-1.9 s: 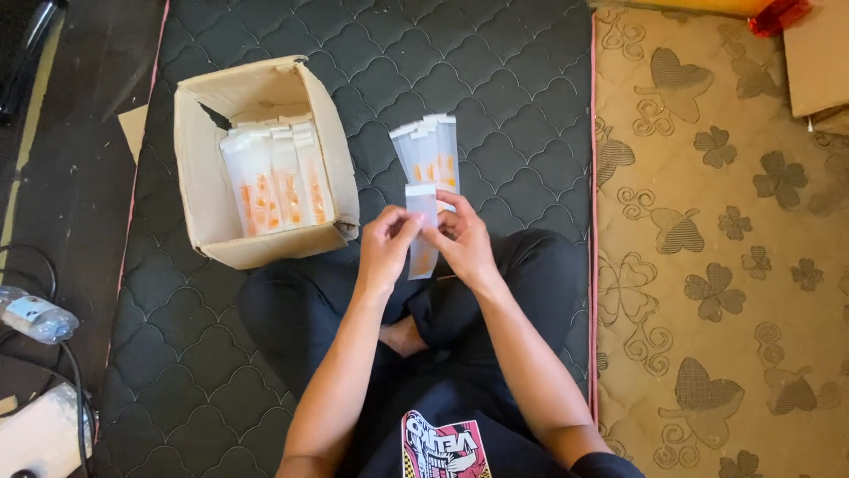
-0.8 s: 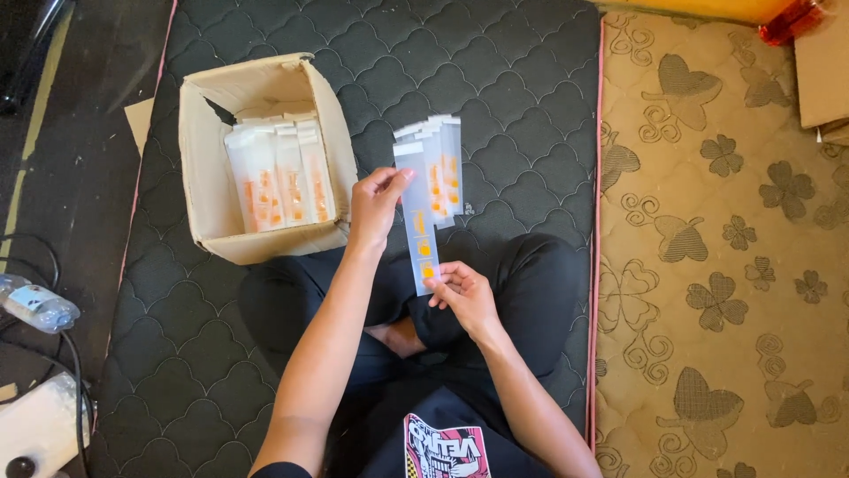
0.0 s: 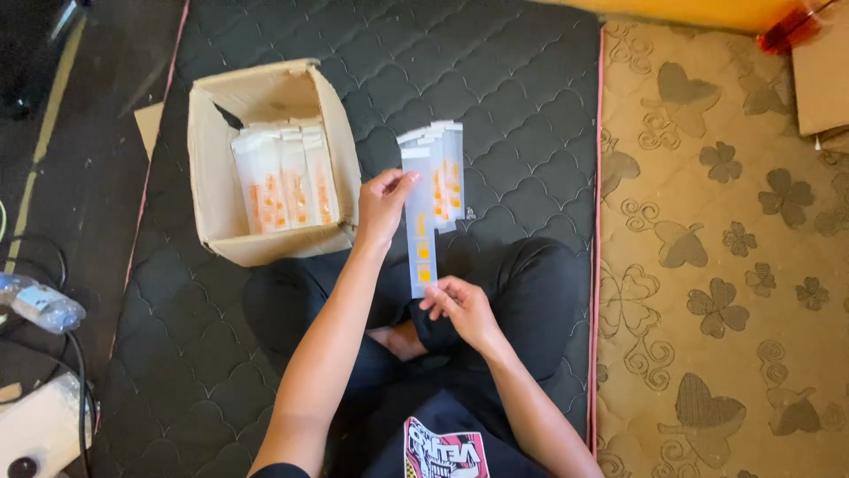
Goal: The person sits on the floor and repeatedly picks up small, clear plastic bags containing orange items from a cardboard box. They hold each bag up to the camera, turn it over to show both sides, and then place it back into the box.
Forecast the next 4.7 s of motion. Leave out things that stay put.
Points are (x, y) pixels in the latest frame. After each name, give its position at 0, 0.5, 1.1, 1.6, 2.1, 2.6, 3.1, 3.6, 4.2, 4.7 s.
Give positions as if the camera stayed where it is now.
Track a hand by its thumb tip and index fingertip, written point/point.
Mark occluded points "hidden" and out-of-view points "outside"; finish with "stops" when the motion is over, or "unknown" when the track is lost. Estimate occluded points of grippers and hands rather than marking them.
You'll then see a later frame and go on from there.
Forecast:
clear plastic bag with orange print: (421, 223) (433, 261) (428, 270) (440, 226) (432, 221) (449, 216) (425, 208) (431, 232) (421, 226) (425, 224)
left hand: (419, 174)/(417, 182) (417, 211)/(414, 193) (422, 191)/(423, 190) (438, 156)/(439, 156) (427, 154)/(427, 155) (382, 191)/(385, 187) (365, 225)/(362, 223) (383, 234)/(381, 230) (351, 224)/(351, 222) (355, 225)/(355, 223)
right hand: (431, 291)/(425, 294) (450, 226)/(439, 234) (425, 284)/(420, 278) (447, 293)/(439, 286) (439, 285)/(433, 278) (496, 243)/(524, 226) (468, 257)/(403, 223) (398, 234)/(402, 235) (473, 222)/(479, 221) (476, 218)/(481, 217)

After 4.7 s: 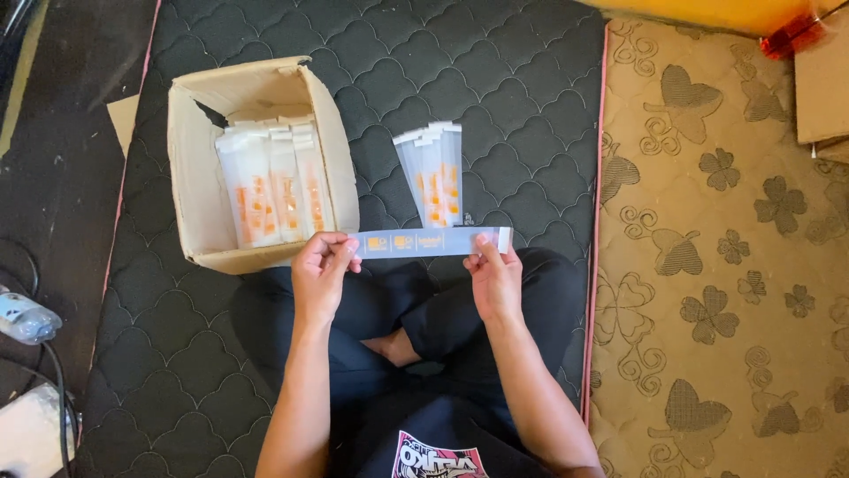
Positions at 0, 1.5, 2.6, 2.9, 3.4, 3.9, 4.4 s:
clear plastic bag with orange print: (427, 242) (421, 265) (423, 266) (430, 256) (443, 269) (412, 261) (414, 258)
left hand: (354, 243)/(354, 241) (410, 204)/(411, 214) (414, 206)/(415, 216) (396, 219)/(396, 224) (393, 283)/(390, 286) (358, 264)/(355, 264) (360, 261)/(356, 258)
right hand: (479, 235)/(485, 234) (427, 320)/(435, 297) (427, 322)/(433, 314) (465, 301)/(468, 297) (403, 276)/(407, 296) (480, 255)/(484, 253) (481, 252)/(484, 251)

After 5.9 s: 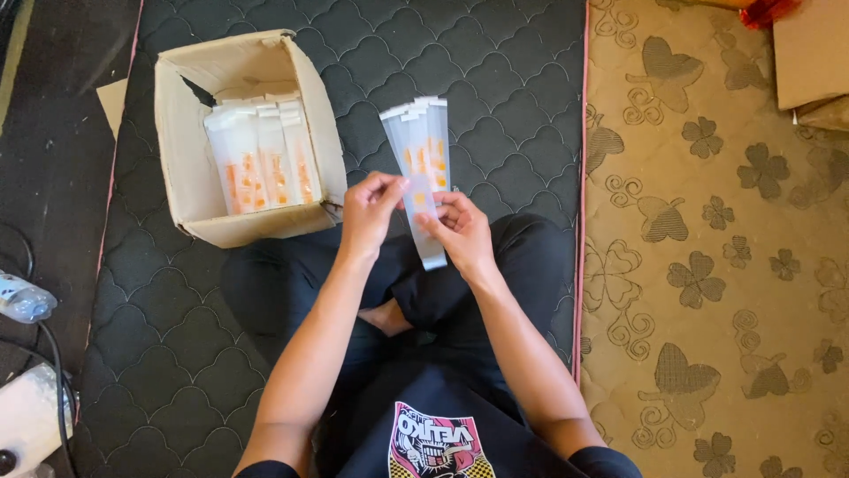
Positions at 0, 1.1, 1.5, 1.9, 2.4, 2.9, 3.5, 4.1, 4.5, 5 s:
clear plastic bag with orange print: (424, 223) (423, 224) (419, 229) (433, 256) (424, 220) (410, 200) (413, 201) (405, 182) (409, 151) (407, 159)
left hand: (406, 178)/(409, 186) (410, 153)/(412, 162) (405, 156)/(405, 163) (423, 246)/(423, 247) (417, 179)/(415, 172) (397, 130)/(397, 132) (404, 133)/(406, 133) (388, 121)/(391, 119) (394, 100)/(397, 101) (395, 113)/(398, 114)
right hand: (419, 218)/(430, 197) (435, 277)/(435, 267) (430, 280)/(429, 277) (441, 251)/(438, 258) (440, 204)/(418, 203) (427, 254)/(415, 250) (420, 274)/(418, 262) (423, 248)/(422, 241) (422, 201)/(420, 200) (413, 202)/(422, 206)

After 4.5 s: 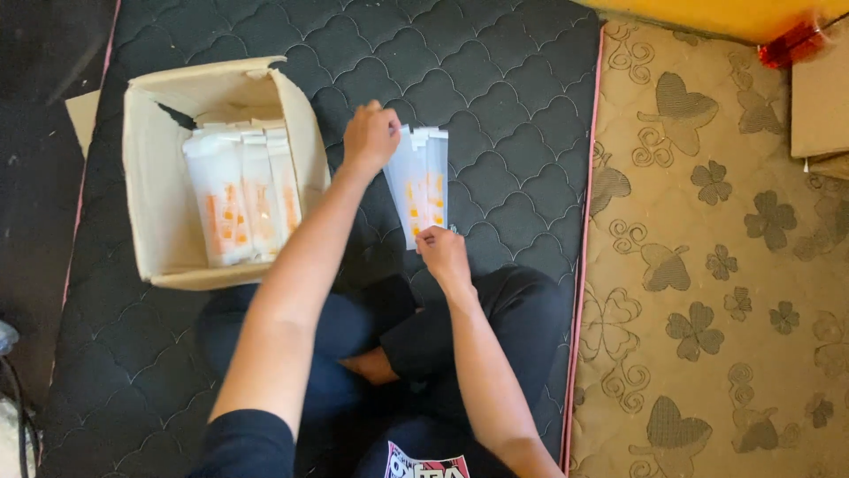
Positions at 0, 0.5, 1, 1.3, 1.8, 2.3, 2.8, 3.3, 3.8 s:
clear plastic bag with orange print: hidden hidden hidden hidden hidden (255, 208) (233, 175) (338, 298) (361, 290)
left hand: (393, 133)/(395, 134) (392, 140)/(396, 141) (405, 148)/(413, 150) (226, 140)/(230, 143) (245, 173)/(230, 162) (255, 183)/(222, 165) (224, 152)/(226, 161) (319, 277)/(313, 268) (294, 272)/(290, 277)
right hand: (418, 241)/(416, 240) (408, 238)/(417, 241) (384, 217)/(388, 214) (257, 200)/(255, 188) (270, 207)/(280, 197) (259, 201)/(271, 185) (235, 160)/(237, 154) (322, 282)/(320, 278) (432, 301)/(430, 290)

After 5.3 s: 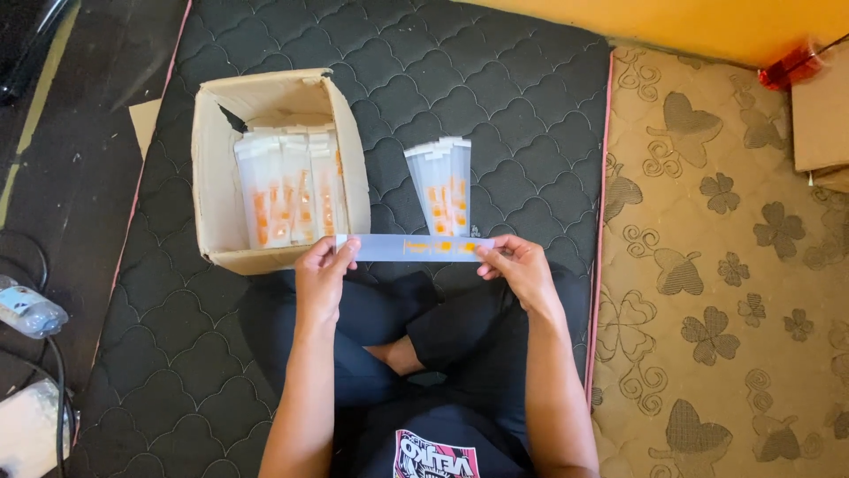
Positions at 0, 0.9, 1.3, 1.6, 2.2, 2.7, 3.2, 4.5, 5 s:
clear plastic bag with orange print: (413, 248) (441, 260) (435, 272) (419, 269) (424, 267) (426, 265) (426, 265) (459, 266) (430, 258)
left hand: (358, 240)/(356, 244) (424, 258)/(419, 238) (444, 228)/(444, 224) (410, 194)/(411, 192) (418, 192)/(418, 193) (422, 192)/(421, 192) (421, 191)/(422, 192) (399, 273)/(396, 272) (357, 259)/(358, 263)
right hand: (482, 250)/(483, 247) (465, 231)/(470, 208) (441, 256)/(456, 212) (421, 296)/(434, 251) (428, 318)/(437, 274) (429, 319)/(437, 277) (430, 317)/(437, 274) (421, 266)/(428, 265) (485, 253)/(489, 250)

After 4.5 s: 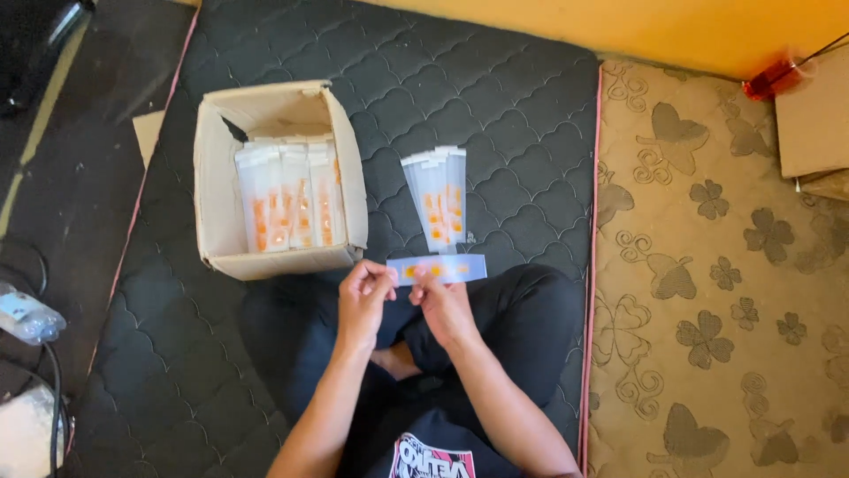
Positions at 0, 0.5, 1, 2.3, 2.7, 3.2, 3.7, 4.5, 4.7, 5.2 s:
clear plastic bag with orange print: (454, 268) (425, 260) (433, 259) (435, 263) (460, 267) (430, 268) (420, 260) (427, 252) stops
left hand: (394, 275)/(391, 275) (353, 261)/(354, 265) (359, 259)/(359, 254) (358, 268)/(358, 260) (390, 303)/(393, 265) (422, 234)/(415, 244) (412, 196)/(408, 208) (422, 188)/(419, 200) stops
right hand: (416, 268)/(423, 267) (479, 255)/(483, 252) (487, 255)/(489, 254) (490, 257)/(493, 254) (464, 242)/(474, 222) (428, 275)/(448, 230) (428, 325)/(440, 284) (432, 320)/(433, 312) stops

